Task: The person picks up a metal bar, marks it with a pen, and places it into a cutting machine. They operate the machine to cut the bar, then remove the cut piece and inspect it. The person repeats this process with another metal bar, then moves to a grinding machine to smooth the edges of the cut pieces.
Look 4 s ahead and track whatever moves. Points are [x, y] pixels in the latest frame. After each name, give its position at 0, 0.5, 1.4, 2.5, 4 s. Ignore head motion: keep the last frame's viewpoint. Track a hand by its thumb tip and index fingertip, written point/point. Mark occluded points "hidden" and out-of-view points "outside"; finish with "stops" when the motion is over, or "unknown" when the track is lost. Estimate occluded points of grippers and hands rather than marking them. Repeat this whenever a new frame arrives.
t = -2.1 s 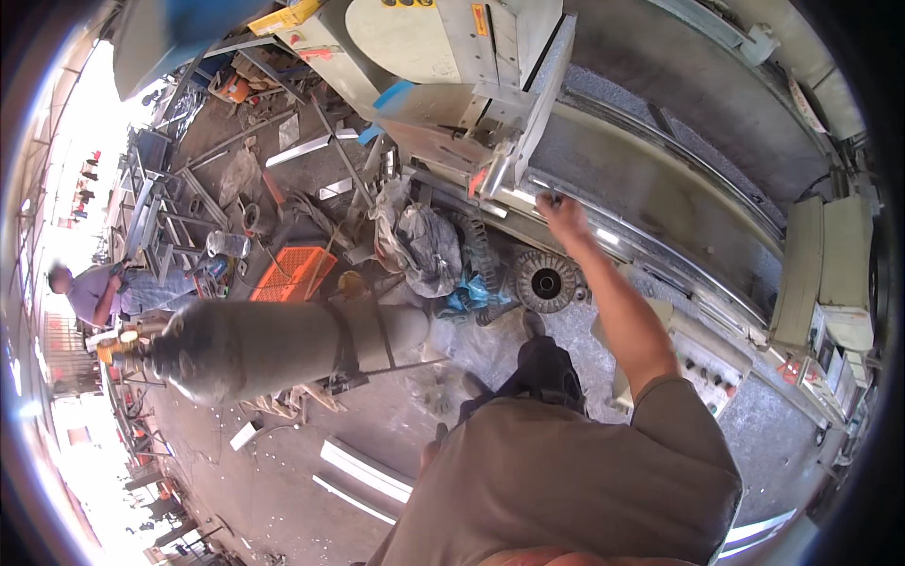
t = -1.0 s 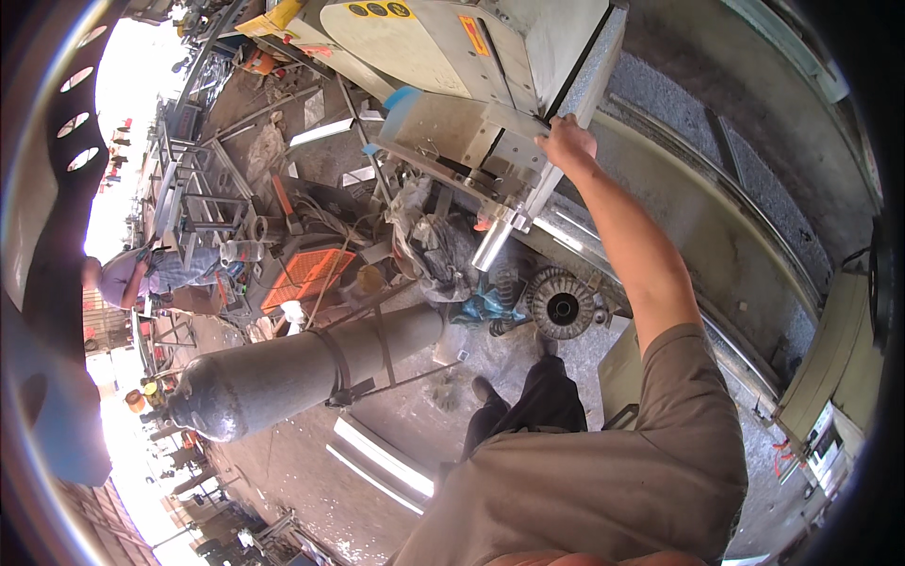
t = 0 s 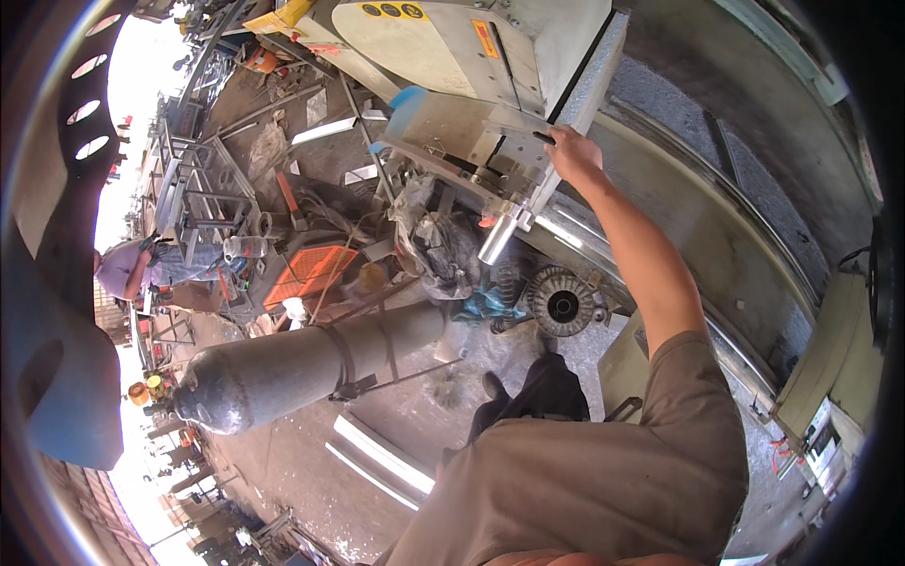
black marker pen: [544, 139] [524, 334] [557, 133] [518, 399] [534, 562]
flat rectangular metal plate: [520, 123] [466, 304] [419, 402] [434, 407] [499, 555]
flat rectangular metal plate: hidden [519, 144] [524, 131] [456, 418] outside
left hand: [467, 454]/[465, 455] [453, 394]/[461, 360] [430, 426]/[438, 397] [445, 439]/[448, 382] outside/[522, 553]
right hand: [549, 148]/[550, 137] [490, 346]/[488, 335] [544, 147]/[563, 126] [493, 407]/[498, 401] outside/[511, 562]

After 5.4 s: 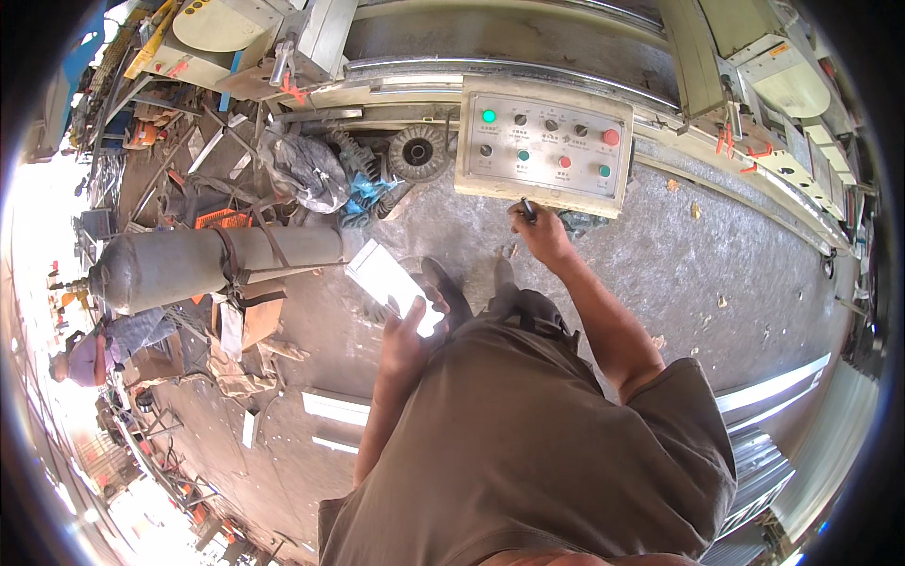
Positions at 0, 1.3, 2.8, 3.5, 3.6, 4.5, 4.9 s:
black marker pen: [527, 211] [547, 119] [550, 118] [525, 224] [512, 238] [285, 321] [257, 409]
flat rectangular metal plate: [392, 286] [393, 292] [403, 285] [413, 288] [411, 293] [294, 371] [287, 438]
left hand: [421, 298]/[431, 294] [416, 303]/[422, 292] [429, 302]/[435, 292] [411, 300]/[443, 288] [385, 303]/[444, 288] [271, 388]/[309, 367] [284, 450]/[297, 424]
right hand: [513, 217]/[513, 213] [545, 123]/[558, 131] [547, 125]/[554, 120] [515, 231]/[518, 231] [499, 247]/[502, 244] [285, 346]/[290, 339] [266, 424]/[262, 422]

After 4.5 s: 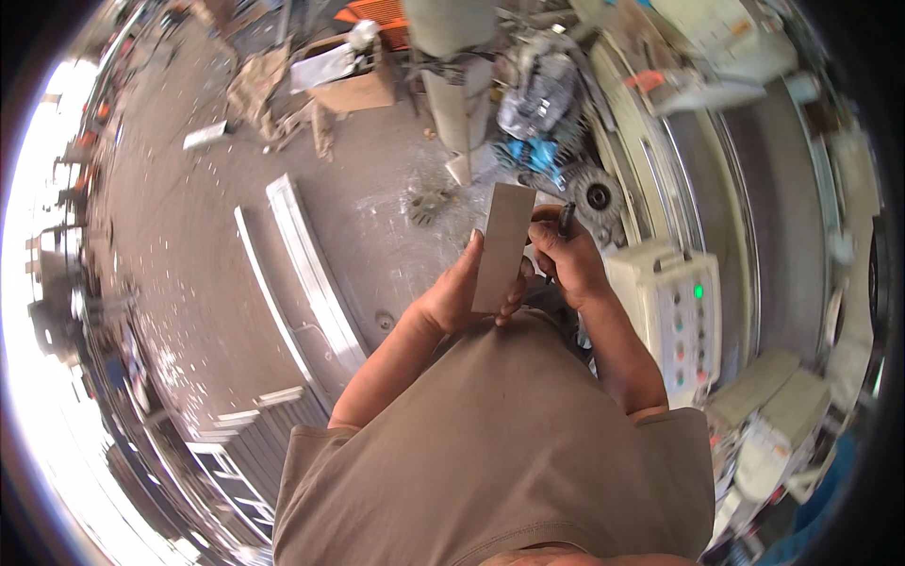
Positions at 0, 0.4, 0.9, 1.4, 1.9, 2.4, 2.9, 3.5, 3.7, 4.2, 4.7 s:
black marker pen: [566, 221] [380, 193] [234, 149] [174, 109] [127, 124] [115, 126] [106, 132] [97, 135] [96, 122] [108, 78] [124, 43]
flat rectangular metal plate: [503, 248] [353, 253] [230, 202] [162, 153] [119, 159] [107, 152] [99, 156] [94, 147] [93, 133] [105, 85] [121, 47]
flat rectangular metal plate: hidden hidden hidden [161, 151] [118, 159] [106, 152] hidden hidden hidden hidden hidden
left hand: [469, 226]/[530, 273] [325, 255]/[388, 259] [217, 215]/[253, 202] [151, 188]/[162, 176] [112, 184]/[113, 182] [100, 172]/[99, 171] [91, 175]/[97, 168] [89, 158]/[95, 155] [88, 142]/[93, 140] [101, 88]/[107, 86] [117, 49]/[120, 47]
right hand: [534, 227]/[527, 220] [356, 214]/[347, 202] [223, 172]/[224, 174] [168, 120]/[171, 122] [126, 134]/[127, 136] [113, 135]/[115, 137] [106, 141]/[104, 141] [95, 141]/[95, 140] [94, 127]/[94, 126] [106, 80]/[108, 81] [120, 46]/[125, 44]

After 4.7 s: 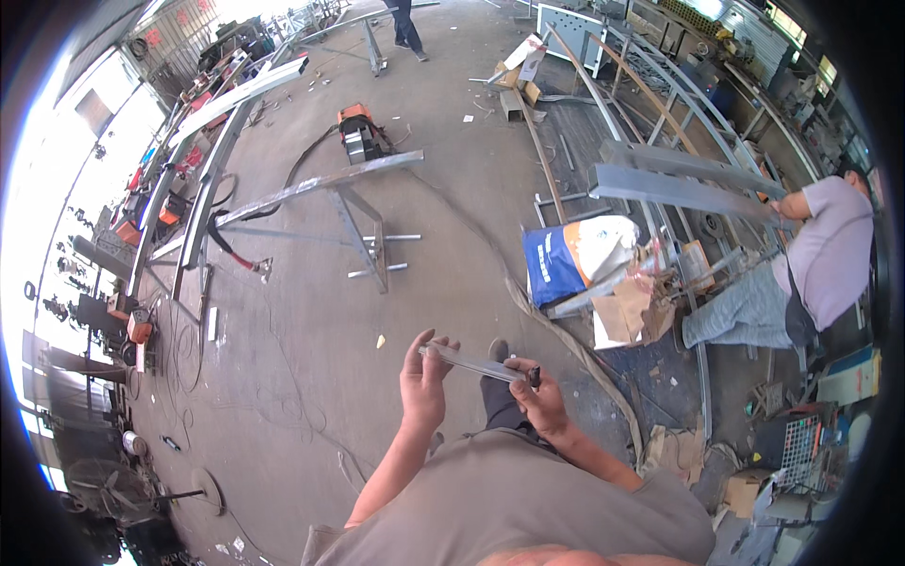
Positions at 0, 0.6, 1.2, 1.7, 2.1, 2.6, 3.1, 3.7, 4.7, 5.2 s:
black marker pen: [534, 378] [526, 135] [498, 60] [457, 29] [405, 27] [393, 23] [421, 4] outside outside outside
flat rectangular metal plate: [478, 365] [488, 127] [469, 59] [430, 34] [381, 35] [373, 28] [403, 5] outside outside outside
left hand: [432, 348]/[434, 332] [455, 114]/[455, 116] [447, 53]/[447, 56] [410, 32]/[408, 37] [362, 36]/[364, 40] [357, 27]/[358, 32] [393, 0]/[391, 4] outside outside outside
right hand: [511, 383]/[508, 368] [509, 131]/[510, 137] [485, 58]/[487, 65] [444, 29]/[445, 35] [394, 29]/[396, 33] [384, 24]/[386, 28] [412, 5]/[413, 8] outside outside outside

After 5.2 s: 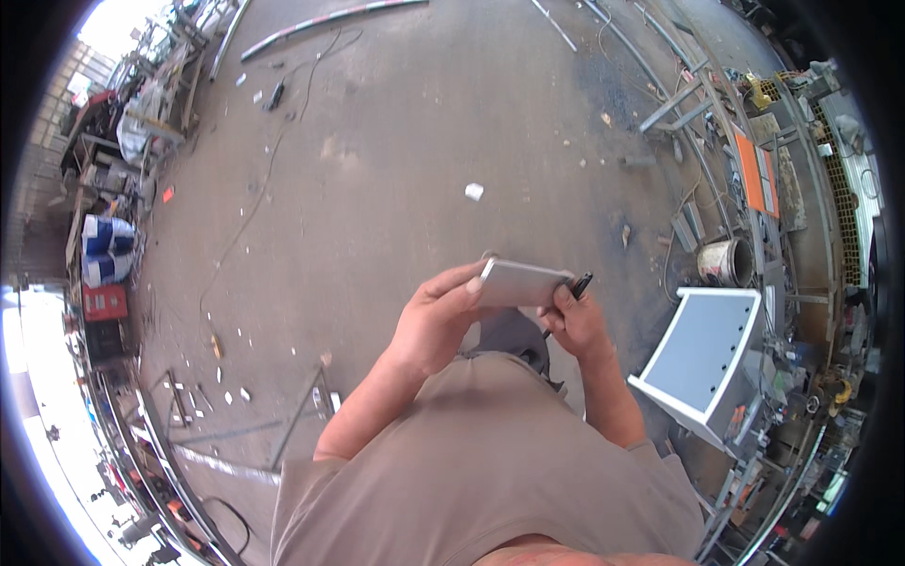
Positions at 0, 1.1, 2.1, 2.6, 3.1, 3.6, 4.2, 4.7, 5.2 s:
black marker pen: [578, 287] outside outside outside outside outside outside hidden hidden
flat rectangular metal plate: [523, 286] outside outside outside outside outside outside outside outside
left hand: [473, 282]/[495, 263] outside outside outside outside outside outside outside outside
right hand: [560, 285]/[548, 288] outside outside outside outside outside outside stops

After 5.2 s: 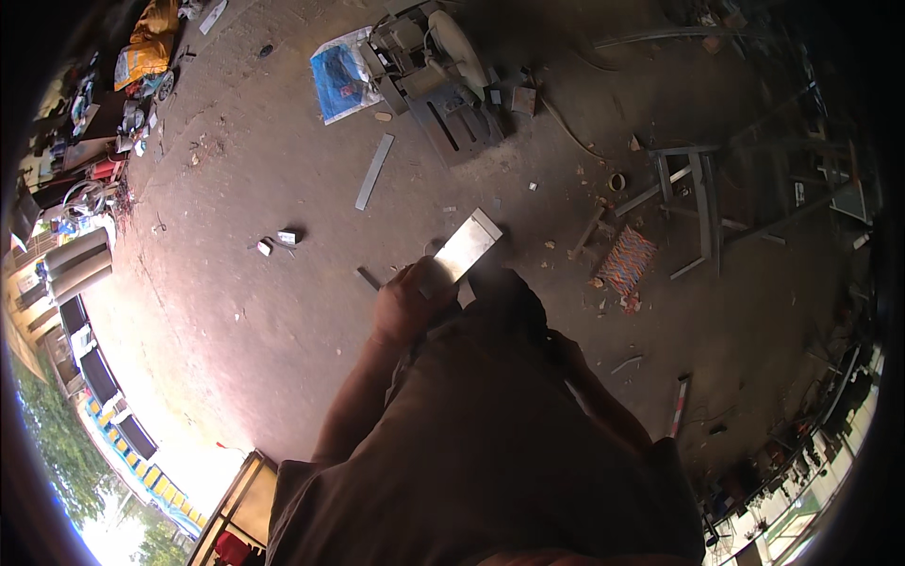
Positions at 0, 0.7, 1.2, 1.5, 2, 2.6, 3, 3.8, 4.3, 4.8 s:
flat rectangular metal plate: [462, 250] [472, 236] [439, 197] [432, 169] [454, 142] [456, 151] [442, 157] [446, 138] [457, 137] [462, 138]
left hand: [452, 290]/[434, 260] [463, 274]/[449, 256] [423, 227]/[412, 210] [426, 188]/[415, 173] [447, 154]/[441, 141] [445, 162]/[442, 149] [434, 168]/[429, 156] [436, 152]/[429, 139] [446, 151]/[439, 136] [443, 141]/[445, 142]
right hand: [540, 347]/[545, 333] [548, 325]/[550, 318] [550, 260]/[556, 248] [505, 119]/[515, 98] unknown

